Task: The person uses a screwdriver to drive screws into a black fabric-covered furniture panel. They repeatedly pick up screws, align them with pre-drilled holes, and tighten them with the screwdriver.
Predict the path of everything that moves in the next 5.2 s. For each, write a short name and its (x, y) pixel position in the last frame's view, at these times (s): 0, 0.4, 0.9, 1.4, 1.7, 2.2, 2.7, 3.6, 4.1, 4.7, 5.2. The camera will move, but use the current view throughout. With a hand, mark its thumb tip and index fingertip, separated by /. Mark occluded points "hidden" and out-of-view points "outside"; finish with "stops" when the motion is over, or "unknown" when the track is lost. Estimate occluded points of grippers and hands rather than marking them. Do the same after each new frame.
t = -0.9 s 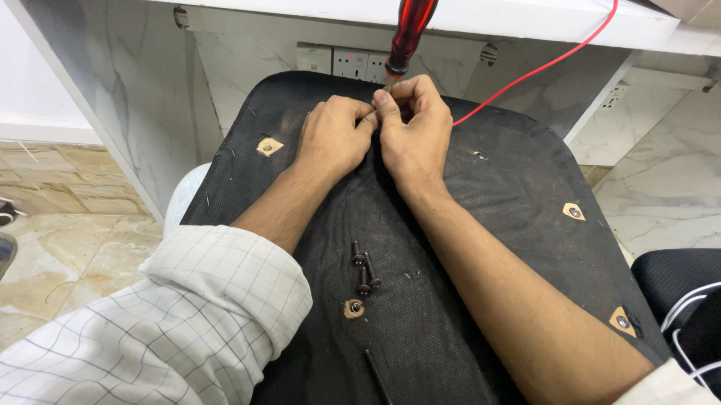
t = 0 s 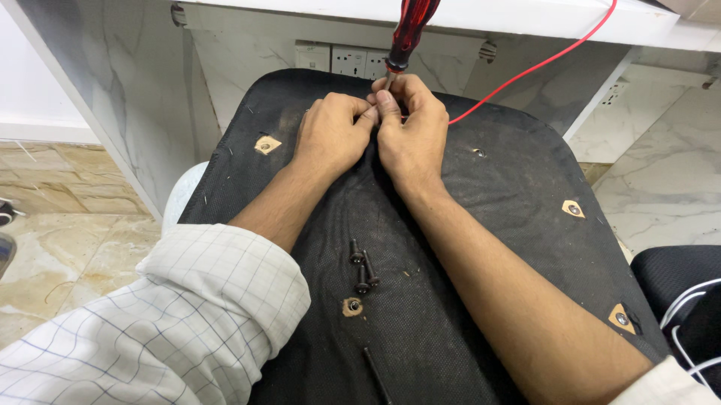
red-handled screwdriver: (402, 46) (421, 54) (403, 50) (403, 49) (402, 51) (382, 52) (391, 54) (390, 54) (399, 52) (400, 55) (404, 58)
right hand: (380, 92)/(378, 89) (388, 87)/(389, 90) (384, 90)/(383, 91) (382, 88)/(379, 84) (382, 91)/(378, 81) (374, 92)/(375, 90) (375, 90)/(380, 89) (375, 89)/(379, 94) (382, 85)/(379, 86) (381, 83)/(378, 86) (379, 82)/(385, 103)

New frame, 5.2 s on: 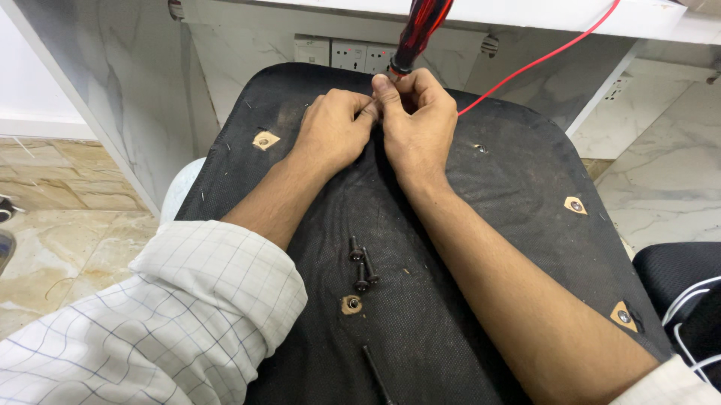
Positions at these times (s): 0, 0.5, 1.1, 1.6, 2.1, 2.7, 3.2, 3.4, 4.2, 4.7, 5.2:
left hand: (380, 107)/(376, 126) (379, 108)/(375, 126) (377, 107)/(377, 117) (376, 104)/(372, 125) (375, 105)/(372, 126) (378, 106)/(377, 116) (379, 109)/(376, 112) (378, 107)/(376, 112) (373, 113)/(368, 109) stops
right hand: (381, 76)/(387, 97) (379, 76)/(384, 98) (381, 79)/(381, 85) (383, 78)/(372, 79) (378, 84)/(378, 90) (378, 79)/(388, 95) (388, 80)/(379, 82) (384, 80)/(385, 88) (381, 83)/(385, 97) stops

